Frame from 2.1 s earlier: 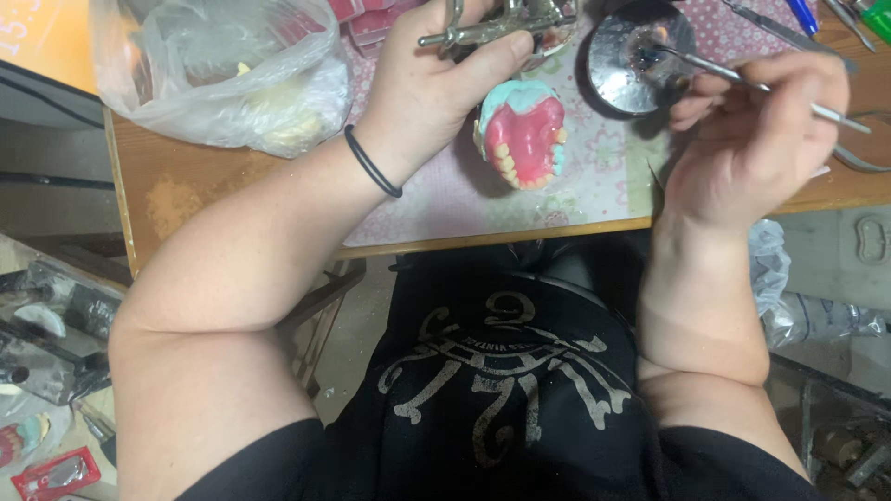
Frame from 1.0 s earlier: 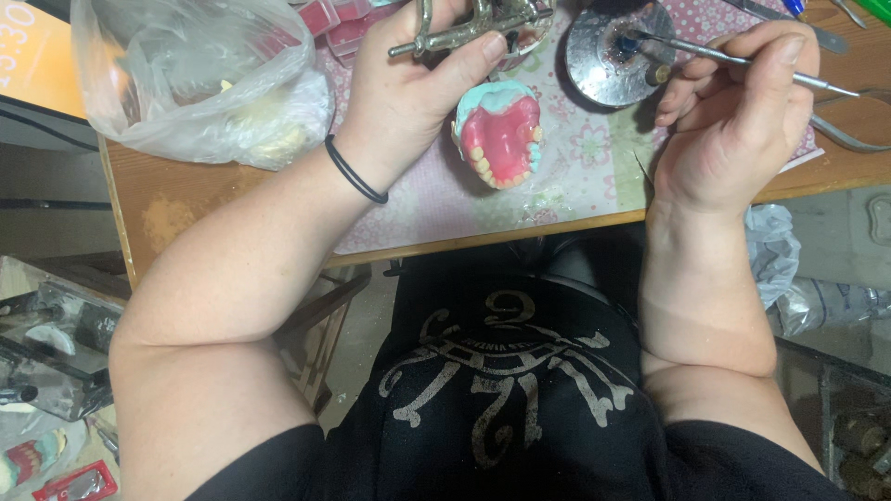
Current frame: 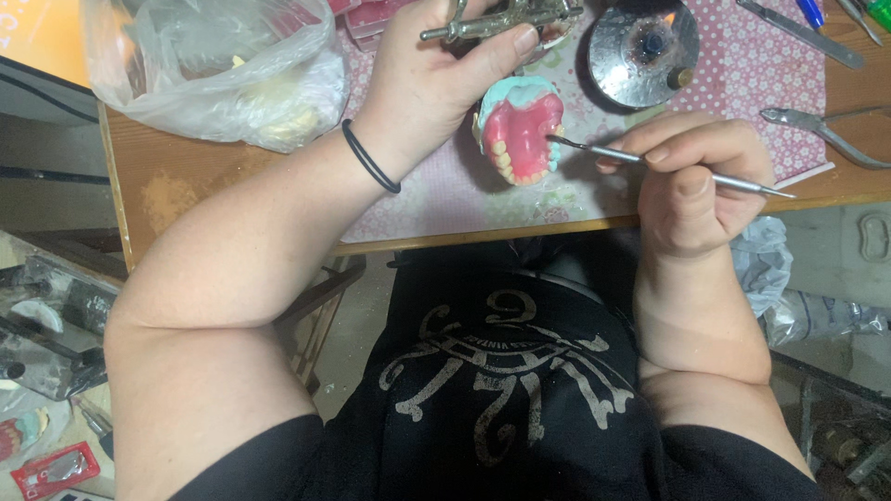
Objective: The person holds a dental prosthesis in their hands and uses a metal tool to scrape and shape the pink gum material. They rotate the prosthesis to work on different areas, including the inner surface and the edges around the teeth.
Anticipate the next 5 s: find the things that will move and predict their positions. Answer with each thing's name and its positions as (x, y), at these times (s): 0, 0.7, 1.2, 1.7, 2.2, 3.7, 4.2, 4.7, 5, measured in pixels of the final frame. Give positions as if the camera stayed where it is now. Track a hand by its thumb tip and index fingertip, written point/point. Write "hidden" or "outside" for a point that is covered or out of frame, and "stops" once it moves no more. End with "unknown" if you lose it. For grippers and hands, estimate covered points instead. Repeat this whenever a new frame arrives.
metal wax carving tool: (668, 167) (845, 6) (807, 73) (673, 152) (651, 164) (769, 63) (774, 65) (834, 24) (825, 75)
left hand: (529, 32)/(525, 31) (526, 34)/(524, 26) (529, 32)/(535, 26) (527, 32)/(523, 34) (527, 31)/(520, 37) (529, 27)/(527, 27) (529, 29)/(536, 14) (529, 35)/(534, 25) (526, 31)/(536, 24)
right hand: (688, 174)/(659, 162) outside (843, 56)/(773, 49) (699, 145)/(658, 141) (667, 165)/(637, 156) (817, 43)/(754, 51) (824, 46)/(762, 49) outside/(808, 1) (835, 49)/(788, 49)

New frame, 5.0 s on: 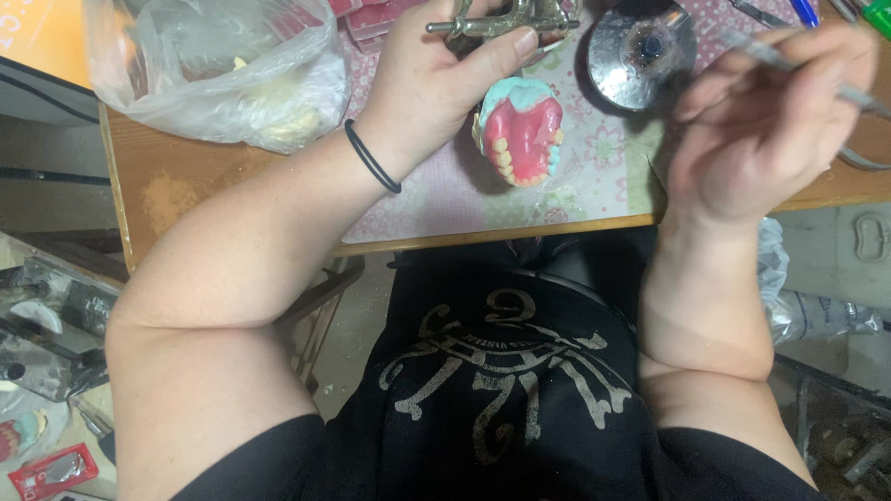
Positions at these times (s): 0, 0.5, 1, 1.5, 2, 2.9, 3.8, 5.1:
metal wax carving tool: (821, 79) (675, 141) (650, 154) (667, 150) (822, 31) (641, 151) (643, 157) (716, 143)
left hand: (528, 35)/(537, 28) (530, 35)/(531, 29) (531, 36)/(529, 36) (530, 34)/(527, 39) (526, 36)/(533, 29) (527, 36)/(523, 36) (531, 38)/(523, 47) (526, 32)/(523, 26)
right hand: (831, 54)/(785, 54) (689, 134)/(662, 129) (663, 152)/(636, 143) (675, 149)/(648, 138) (842, 14)/(799, 9) (645, 160)/(623, 145) (648, 167)/(618, 155) (729, 143)/(689, 131)

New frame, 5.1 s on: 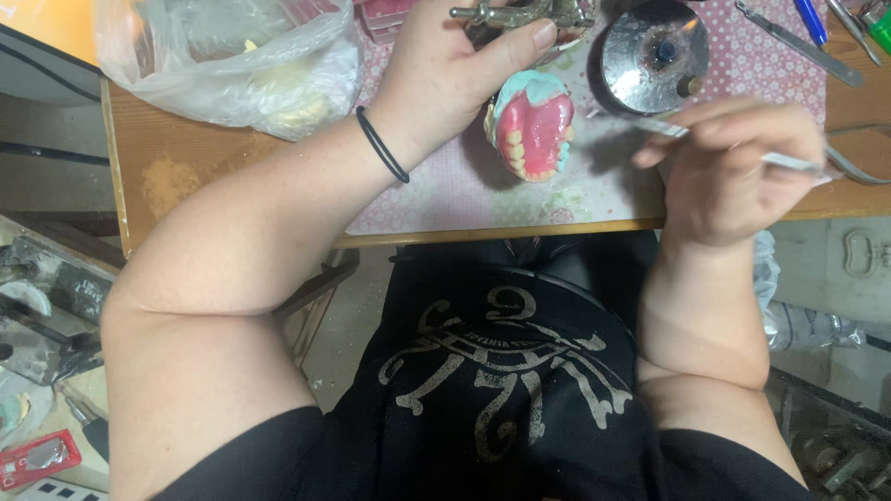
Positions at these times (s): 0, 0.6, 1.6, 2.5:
metal wax carving tool: (731, 147) (665, 179) (835, 50) (643, 180)
left hand: (548, 28)/(545, 21) (547, 28)/(538, 31) (544, 19)/(546, 13) (537, 13)/(530, 30)
right hand: (746, 148)/(704, 135) (672, 181)/(645, 172) (859, 39)/(815, 26) (647, 193)/(622, 172)

